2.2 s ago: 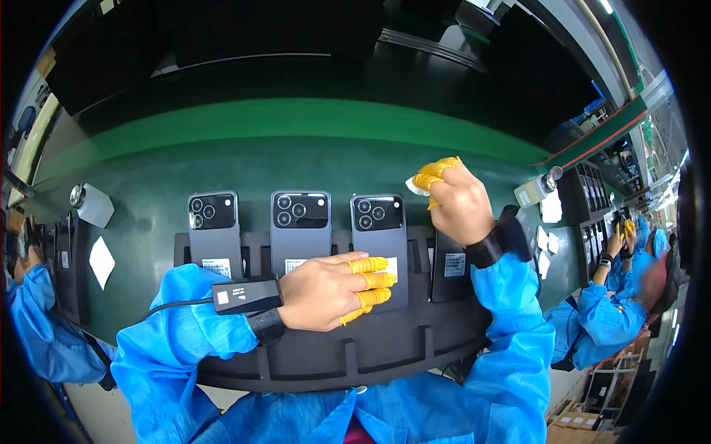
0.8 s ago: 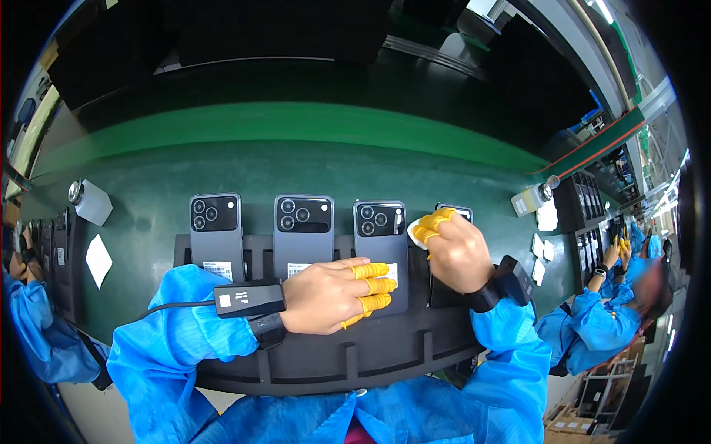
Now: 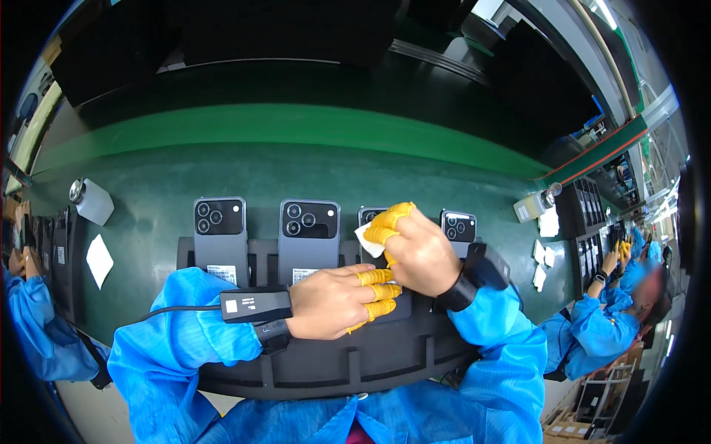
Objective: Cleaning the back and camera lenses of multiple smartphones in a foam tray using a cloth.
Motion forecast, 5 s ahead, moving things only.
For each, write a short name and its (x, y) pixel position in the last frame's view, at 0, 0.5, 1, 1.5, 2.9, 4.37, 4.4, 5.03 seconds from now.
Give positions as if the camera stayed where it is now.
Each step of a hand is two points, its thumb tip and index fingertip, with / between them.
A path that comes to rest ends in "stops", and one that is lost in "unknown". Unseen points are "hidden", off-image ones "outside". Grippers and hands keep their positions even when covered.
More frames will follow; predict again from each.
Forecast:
white cleaning cloth: (369, 239) (410, 209) (426, 215) (385, 222) (368, 235) (362, 243) (361, 241) (382, 241)
left hand: (367, 318)/(393, 305) (351, 322)/(391, 306) (350, 320)/(391, 304) (352, 317)/(391, 304) (355, 317)/(385, 301) (352, 317)/(395, 302) stops
right hand: (390, 251)/(378, 238) (427, 224)/(420, 214) (443, 230)/(433, 219) (403, 232)/(392, 222) (386, 255)/(378, 241) (386, 260)/(368, 244) (384, 262)/(365, 246) (401, 263)/(390, 246)

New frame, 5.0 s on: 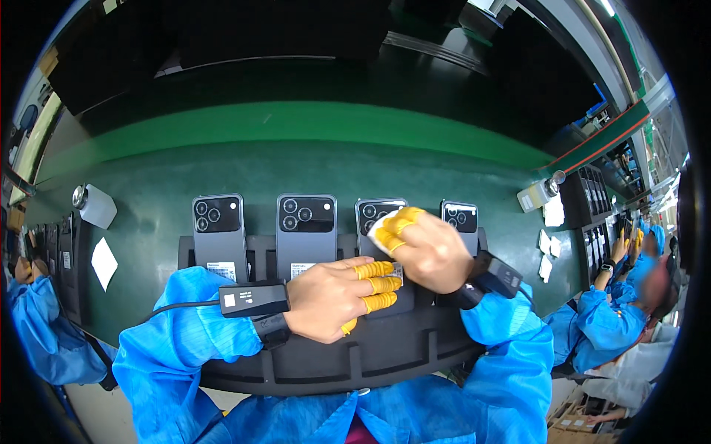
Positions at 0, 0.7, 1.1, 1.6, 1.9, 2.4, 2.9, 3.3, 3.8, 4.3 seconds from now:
white cleaning cloth: (380, 233) (401, 229) (364, 228) (400, 197) (415, 202) (403, 213) (398, 239) (376, 212) (401, 204) (383, 232)
right hand: (400, 255)/(388, 238) (418, 243)/(413, 238) (385, 240)/(374, 230) (422, 205)/(409, 192) (428, 217)/(420, 204) (417, 230)/(412, 224) (417, 257)/(405, 243) (392, 236)/(389, 222) (420, 220)/(408, 206) (398, 253)/(387, 232)

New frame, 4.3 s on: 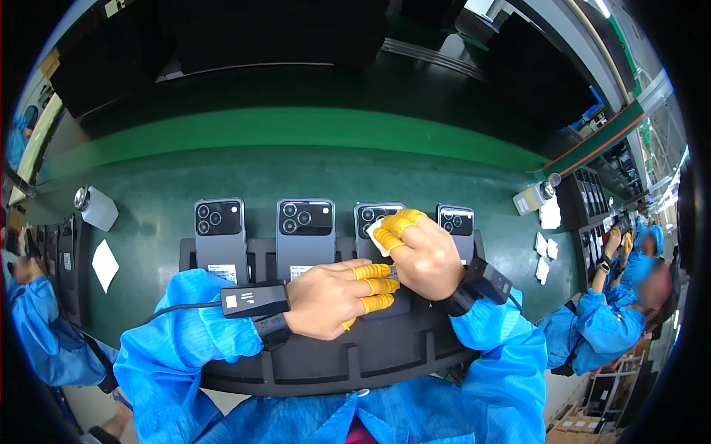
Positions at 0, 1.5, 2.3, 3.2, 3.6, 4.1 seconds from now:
white cleaning cloth: (378, 235) (393, 214) (386, 214) (383, 200) (386, 216) (388, 225)
left hand: (352, 309)/(394, 299) (353, 309)/(391, 297) (359, 311)/(395, 298) (368, 296)/(399, 283) (373, 303)/(401, 284) (375, 308)/(402, 288)
right hand: (393, 256)/(382, 235) (416, 226)/(400, 210) (407, 230)/(392, 212) (402, 217)/(390, 206) (398, 233)/(394, 222) (402, 242)/(399, 235)

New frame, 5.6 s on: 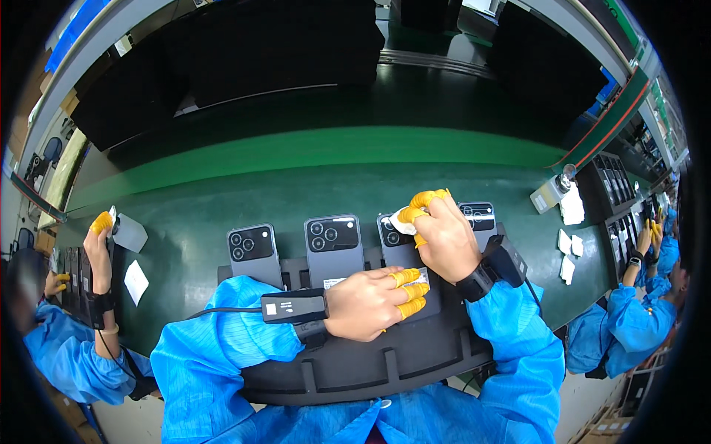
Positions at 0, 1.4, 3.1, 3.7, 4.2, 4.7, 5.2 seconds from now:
white cleaning cloth: (402, 221) (411, 219) (396, 238) (394, 236) (403, 242) (408, 222) (430, 242)
right hand: (422, 231)/(407, 217) (435, 229)/(420, 213) (413, 247)/(402, 233) (408, 250)/(404, 239) (421, 252)/(413, 243) (430, 231)/(417, 220) (449, 249)/(441, 239)

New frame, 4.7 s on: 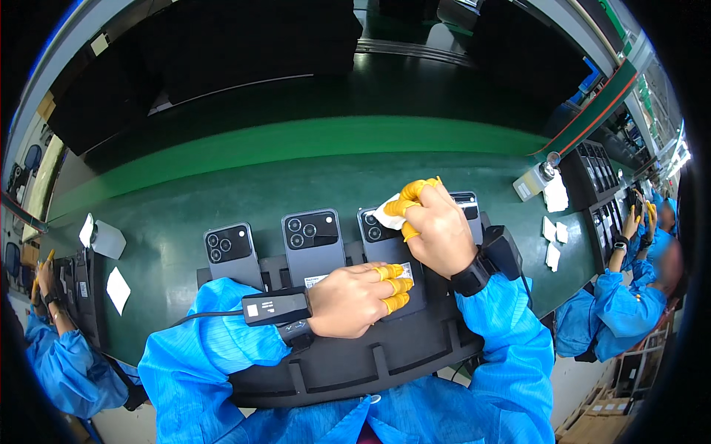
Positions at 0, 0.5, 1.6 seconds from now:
white cleaning cloth: (389, 214) (412, 234) (391, 220)
right hand: (412, 222)/(398, 212) (432, 240)/(424, 231) (408, 238)/(403, 232)

